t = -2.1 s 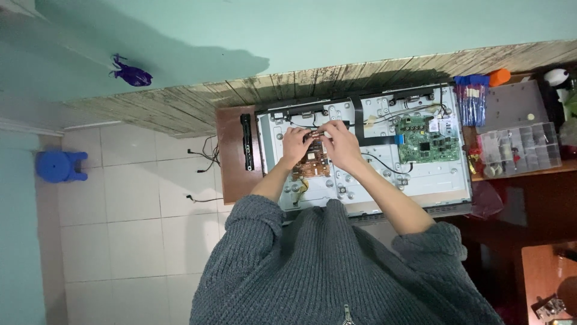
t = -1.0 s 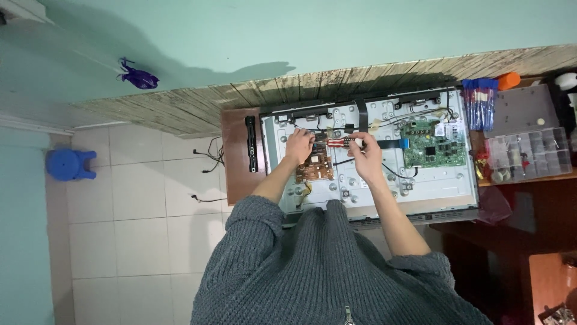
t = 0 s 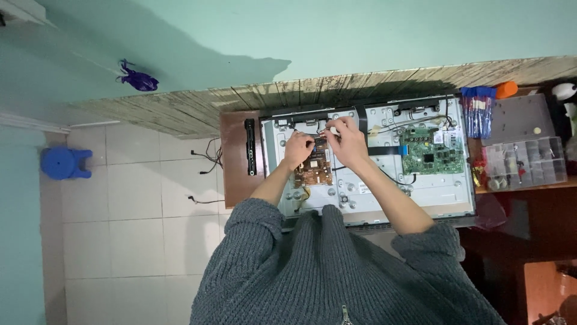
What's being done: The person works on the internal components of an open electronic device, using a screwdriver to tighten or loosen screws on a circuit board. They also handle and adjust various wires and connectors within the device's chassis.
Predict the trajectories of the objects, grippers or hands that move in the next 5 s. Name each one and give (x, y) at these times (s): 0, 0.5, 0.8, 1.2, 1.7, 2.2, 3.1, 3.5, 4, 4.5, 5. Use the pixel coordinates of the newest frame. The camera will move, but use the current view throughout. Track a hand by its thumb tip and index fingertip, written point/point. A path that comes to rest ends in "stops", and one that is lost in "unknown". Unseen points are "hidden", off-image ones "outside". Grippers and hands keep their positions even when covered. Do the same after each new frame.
red-handled screwdriver: (328, 133) (325, 132) (325, 131) (324, 132) (315, 132) hidden hidden hidden hidden hidden hidden
right hand: (328, 130)/(327, 126) (325, 130)/(326, 123) (325, 128)/(325, 122) (324, 128)/(325, 122) (313, 136)/(316, 126) (304, 134)/(309, 123) (307, 136)/(301, 128) (306, 133)/(303, 127) (310, 139)/(306, 135) (313, 127)/(314, 123) (313, 139)/(301, 126)

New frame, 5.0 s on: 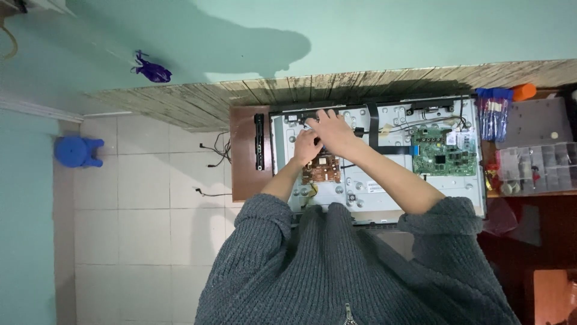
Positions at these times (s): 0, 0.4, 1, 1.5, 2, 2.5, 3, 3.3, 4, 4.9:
right hand: (322, 136)/(311, 123) (318, 135)/(315, 127) (321, 133)/(321, 128) (317, 135)/(323, 127) (316, 139)/(312, 130) (324, 136)/(323, 126) (334, 135)/(334, 123) (332, 134)/(334, 123) (325, 131)/(331, 126) (323, 132)/(331, 130)

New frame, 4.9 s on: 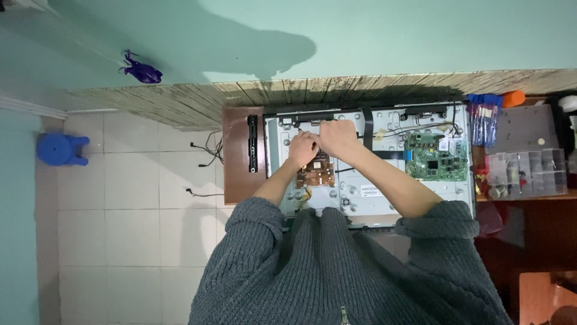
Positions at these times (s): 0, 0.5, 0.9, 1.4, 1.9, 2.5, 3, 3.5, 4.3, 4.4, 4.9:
right hand: (319, 137)/(327, 135) (320, 137)/(328, 139) (323, 139)/(325, 137) (308, 143)/(312, 141) (311, 136)/(316, 140) (316, 137)/(316, 134) (307, 144)/(301, 138) (323, 141)/(319, 135) (314, 142)/(316, 128) (317, 140)/(314, 131) (323, 132)/(324, 131)

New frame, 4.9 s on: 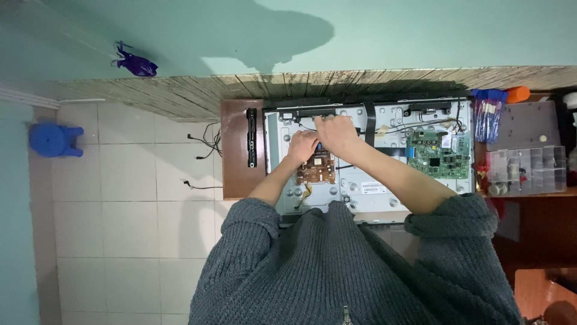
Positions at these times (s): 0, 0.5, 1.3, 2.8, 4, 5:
red-handled screwdriver: hidden hidden hidden (335, 152) (356, 171) (354, 167)
right hand: (324, 130)/(325, 129) (319, 134)/(319, 134) (316, 135)/(314, 125) (327, 155)/(330, 139) (355, 182)/(368, 177) (346, 177)/(357, 172)

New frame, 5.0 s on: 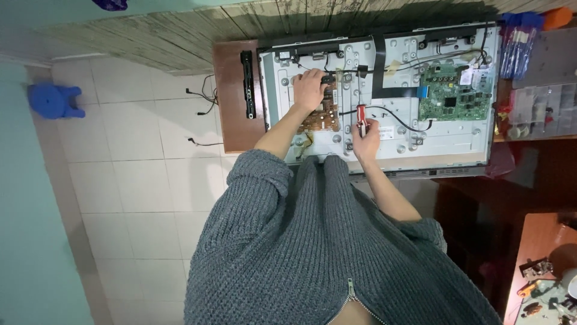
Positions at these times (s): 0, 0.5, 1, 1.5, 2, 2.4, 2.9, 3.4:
red-handled screwdriver: (362, 114) (364, 111) (378, 108) (378, 108) (378, 108) (383, 109) (382, 103) (349, 85)
left hand: (326, 83)/(324, 76) (324, 93)/(316, 74) (330, 100)/(317, 78) (330, 102)/(317, 80) (330, 103)/(318, 80) (331, 101)/(313, 79) (331, 101)/(314, 78) (330, 100)/(320, 79)
right hand: (353, 125)/(365, 119) (354, 121)/(367, 109) (320, 82)/(335, 82) (320, 81)/(338, 85) (340, 89)/(349, 91) (375, 128)/(391, 117) (386, 117)/(394, 112) (352, 86)/(357, 78)

